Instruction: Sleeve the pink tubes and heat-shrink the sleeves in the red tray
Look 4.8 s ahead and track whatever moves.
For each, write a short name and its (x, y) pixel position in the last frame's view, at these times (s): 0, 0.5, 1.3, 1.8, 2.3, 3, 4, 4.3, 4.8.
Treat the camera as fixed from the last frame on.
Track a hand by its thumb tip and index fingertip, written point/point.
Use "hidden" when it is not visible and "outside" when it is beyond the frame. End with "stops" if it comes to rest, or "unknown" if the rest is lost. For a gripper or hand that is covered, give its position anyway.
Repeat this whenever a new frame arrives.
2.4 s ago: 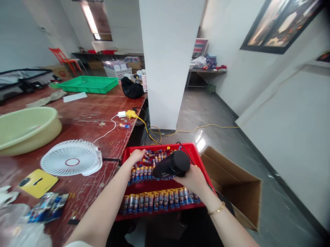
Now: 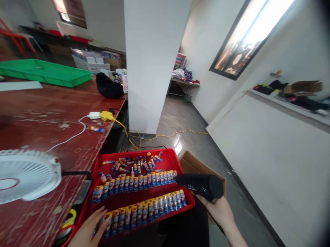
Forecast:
black heat gun: (201, 185) (158, 184) (134, 188) (126, 186) (180, 179) (154, 185) (169, 184) (174, 186) (182, 183)
left hand: (108, 219)/(107, 211) (118, 202)/(109, 192) (104, 224)/(93, 219) (108, 217)/(103, 212) (131, 197)/(126, 181) (98, 214)/(94, 205) (120, 188)/(115, 173) (112, 199)/(108, 184) (131, 191)/(129, 178)
right hand: (201, 195)/(203, 192) (156, 196)/(159, 190) (136, 200)/(138, 196) (128, 198)/(130, 196) (176, 189)/(179, 183) (157, 194)/(159, 196) (170, 194)/(171, 191) (177, 196)/(177, 193) (183, 194)/(184, 192)

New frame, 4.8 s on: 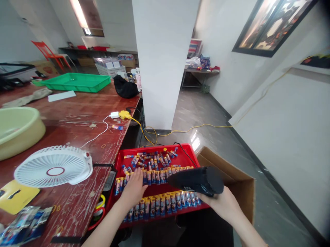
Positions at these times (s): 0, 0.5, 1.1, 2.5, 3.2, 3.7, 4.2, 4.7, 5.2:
black heat gun: (198, 180) (202, 181) (207, 183) (226, 185) (235, 181) (238, 181) (234, 180) (238, 181) (217, 177)
left hand: (148, 184)/(145, 172) (176, 188)/(179, 174) (148, 184)/(145, 170) (168, 179)/(170, 166) (189, 179)/(188, 165) (182, 159)/(181, 152) (179, 178)/(180, 168) (190, 178)/(190, 167) (165, 183)/(168, 170)

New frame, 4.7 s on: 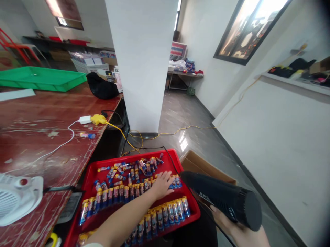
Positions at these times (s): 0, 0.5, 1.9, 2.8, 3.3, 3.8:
black heat gun: (222, 197) (200, 193) (179, 196) (158, 200) (177, 202) (172, 209)
left hand: (174, 191)/(174, 177) (145, 202)/(149, 184) (133, 173)/(132, 163) (109, 173)/(105, 167) (111, 197)/(102, 192) (109, 188)/(104, 183)
right hand: (217, 208)/(221, 199) (197, 204)/(200, 192) (180, 209)/(182, 208) (158, 214)/(160, 213) (175, 216)/(180, 215) (169, 220)/(173, 206)

